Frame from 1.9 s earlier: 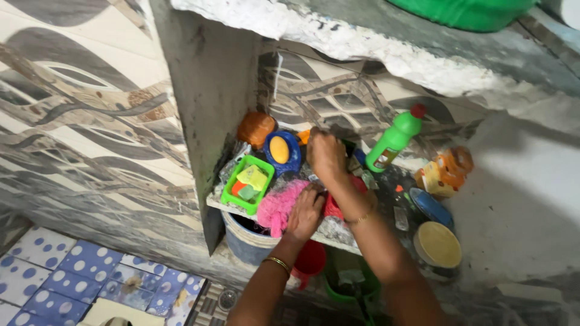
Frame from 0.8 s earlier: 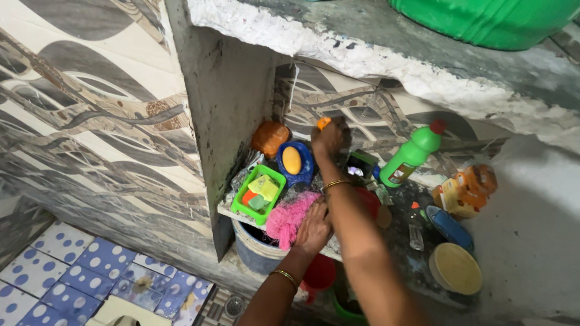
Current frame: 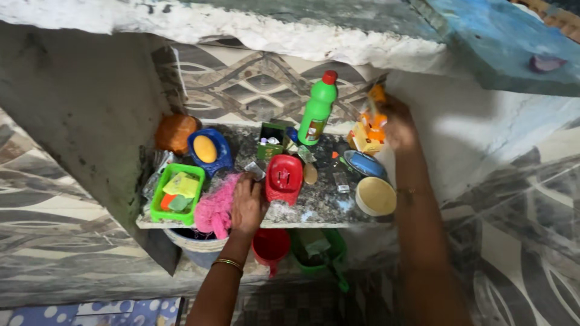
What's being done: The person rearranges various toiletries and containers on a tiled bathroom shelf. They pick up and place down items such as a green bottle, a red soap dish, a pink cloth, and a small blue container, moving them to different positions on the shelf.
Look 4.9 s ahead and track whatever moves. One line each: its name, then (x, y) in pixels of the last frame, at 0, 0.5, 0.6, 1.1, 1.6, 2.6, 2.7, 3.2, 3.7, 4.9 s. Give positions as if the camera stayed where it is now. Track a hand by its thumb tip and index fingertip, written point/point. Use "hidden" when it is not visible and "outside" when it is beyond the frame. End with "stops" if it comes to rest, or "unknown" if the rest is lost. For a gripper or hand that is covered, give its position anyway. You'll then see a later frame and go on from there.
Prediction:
orange soap packet: (377, 94) (382, 98) (382, 96) (380, 102) (387, 111) stops
blue soap dish with yellow soap: (209, 150) (209, 150) (209, 150) (209, 150) (209, 150) (211, 146) (211, 146) (215, 141) (212, 128) (210, 134)
dark green open box: (271, 142) (271, 142) (271, 142) (271, 142) (271, 142) (271, 142) (271, 142) (271, 142) (271, 142) (245, 120)
left hand: (262, 197)/(261, 182) (263, 196)/(262, 180) (261, 194)/(263, 179) (261, 195)/(260, 180) (249, 187)/(249, 165) (227, 165)/(205, 138) (228, 166)/(204, 138) (241, 157)/(198, 133) (220, 147)/(195, 121) (254, 133)/(226, 121)
right hand: (376, 107)/(372, 98) (383, 103)/(386, 99) (380, 104)/(387, 98) (372, 107)/(388, 95) (272, 157)/(288, 128) (310, 186)/(325, 176) (310, 187)/(326, 177) (311, 187)/(323, 177) (311, 189)/(317, 182) (313, 191)/(318, 181)

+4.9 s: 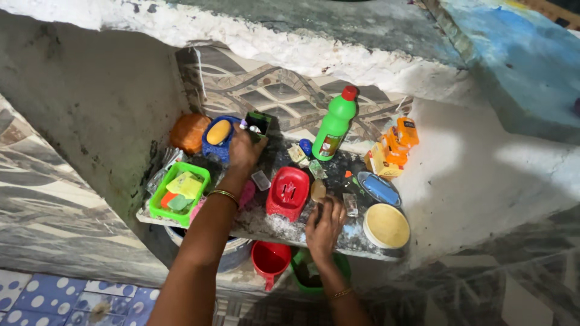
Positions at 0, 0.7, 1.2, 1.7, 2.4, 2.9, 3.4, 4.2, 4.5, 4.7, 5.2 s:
green bottle with red cap: (335, 124) (335, 124) (335, 124) (335, 124) (335, 124) (337, 124) (352, 129) stops
small cream sachets: (297, 155) (297, 155) (297, 155) (297, 155) (297, 155) (297, 155) (297, 155) (302, 158) (325, 154) (327, 162) (321, 167)
left hand: (266, 140)/(240, 125) (269, 138)/(243, 123) (269, 141)/(241, 124) (268, 141)/(242, 127) (281, 183)/(266, 159) (283, 185)/(261, 164) (281, 187)/(267, 168) (280, 186)/(268, 168) (278, 185)/(268, 170) (279, 185)/(270, 170) (274, 201)/(264, 176)
right hand: (315, 207)/(323, 197) (315, 207)/(322, 196) (315, 210)/(321, 200) (316, 208)/(321, 197) (316, 205)/(323, 197) (323, 135)/(358, 129) (333, 136)/(358, 128) (306, 159)/(312, 154) (329, 157)/(334, 149) (333, 164)/(336, 155) (303, 175)/(307, 166)

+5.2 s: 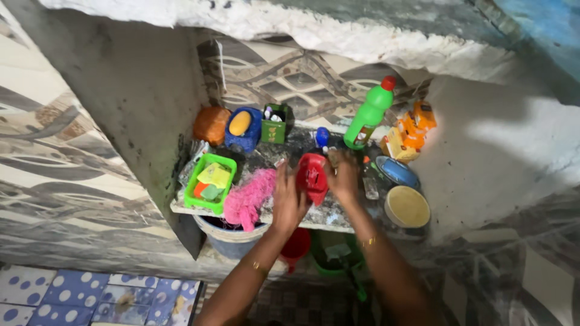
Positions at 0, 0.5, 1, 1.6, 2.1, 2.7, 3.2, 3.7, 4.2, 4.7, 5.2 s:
fluffy pink cloth: (249, 197) (251, 178) (263, 174) stops
folded strip of white shampoo sachets: (192, 161) (192, 161) (192, 161) (190, 150) (199, 129) (258, 156) (304, 176) (303, 168) (291, 142) (284, 146) (302, 153)
left hand: (304, 189)/(294, 166) (249, 190)/(245, 166) (221, 172)/(217, 153) (189, 159)/(191, 156) (191, 143)/(188, 131) (247, 152)/(249, 139) (293, 159)/(310, 160) (294, 160)/(307, 155) (266, 143)/(272, 135) (259, 146)/(265, 130) (290, 161)/(285, 144)
right hand: (326, 164)/(330, 155) (312, 191)/(313, 175) (283, 181)/(285, 167) (299, 196)/(303, 183) (318, 198)/(321, 189) (296, 198)/(304, 174) (303, 207)/(316, 184) (310, 208)/(335, 175) (323, 158)/(319, 147) (323, 158)/(315, 149) (309, 162)/(312, 141)

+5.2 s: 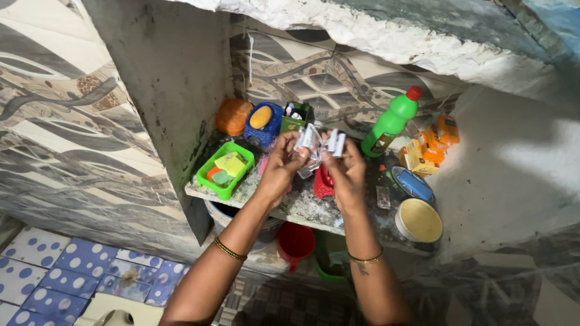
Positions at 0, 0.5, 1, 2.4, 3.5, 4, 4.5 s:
folded strip of white shampoo sachets: (319, 145) (326, 146) (320, 149) (350, 168) (476, 125) (450, 103) (453, 94)
left hand: (305, 152)/(302, 135) (303, 151)/(298, 137) (320, 166)/(306, 139) (333, 188)/(331, 165) (379, 211)/(377, 193) (377, 213)/(369, 192) (377, 212)/(370, 195)
right hand: (324, 154)/(330, 134) (351, 162)/(357, 139) (332, 169)/(337, 149) (365, 172)/(355, 156) (476, 133)/(475, 140) (462, 108)/(466, 107) (465, 105)/(471, 104)

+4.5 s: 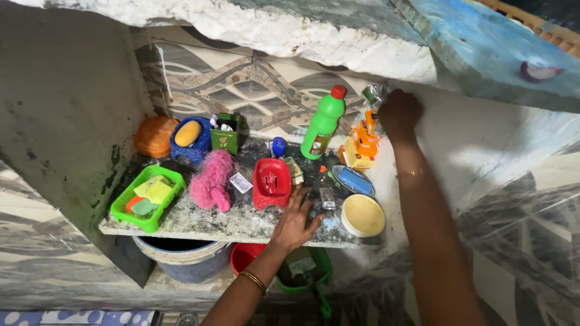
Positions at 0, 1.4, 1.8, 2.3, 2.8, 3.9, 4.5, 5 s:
folded strip of white shampoo sachets: (375, 94) (282, 176) (255, 182) (246, 185) (290, 206) (293, 196) (374, 197) (374, 201)
left hand: (321, 216)/(313, 200) (266, 167)/(288, 171) (261, 173)/(263, 169) (253, 178)/(242, 169) (288, 200)/(302, 206) (293, 205)/(297, 202) (356, 188)/(354, 186) (345, 191)/(356, 159)
right hand: (386, 103)/(391, 102) (297, 176)/(297, 167) (274, 194)/(273, 185) (235, 220)/(253, 166) (305, 201)/(314, 169) (303, 203)/(305, 191) (366, 218)/(376, 200) (352, 226)/(376, 209)

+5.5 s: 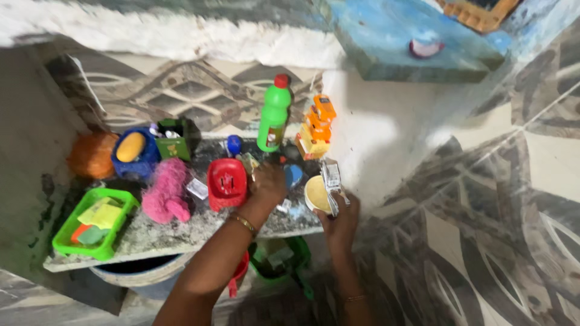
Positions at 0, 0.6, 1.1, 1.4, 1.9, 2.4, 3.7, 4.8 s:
folded strip of white shampoo sachets: (332, 183) (323, 165) (326, 164) (324, 162) (328, 171) stops
blue scrub brush: (291, 177) (270, 187) (270, 187) (281, 182) (266, 188) (267, 187) (261, 191) (266, 197)
round cream tub: (319, 194) (308, 174) stops
small orange soap piece: (283, 159) (283, 159) (283, 159) (283, 159) (239, 169) (184, 182) (124, 207) (124, 207)
left hand: (279, 184)/(273, 172) (305, 192)/(302, 186) (301, 193)/(304, 173) (284, 199)/(280, 174) (267, 206)/(260, 182) (272, 207)/(264, 190) (263, 207)/(245, 179) (264, 209)/(258, 196)
right hand: (316, 209)/(334, 193) (322, 183)/(328, 171) (323, 183)/(333, 171) (311, 184)/(316, 172) (286, 166)/(285, 166) (197, 184)/(185, 183) (269, 186)/(262, 179) (255, 178)/(249, 171)

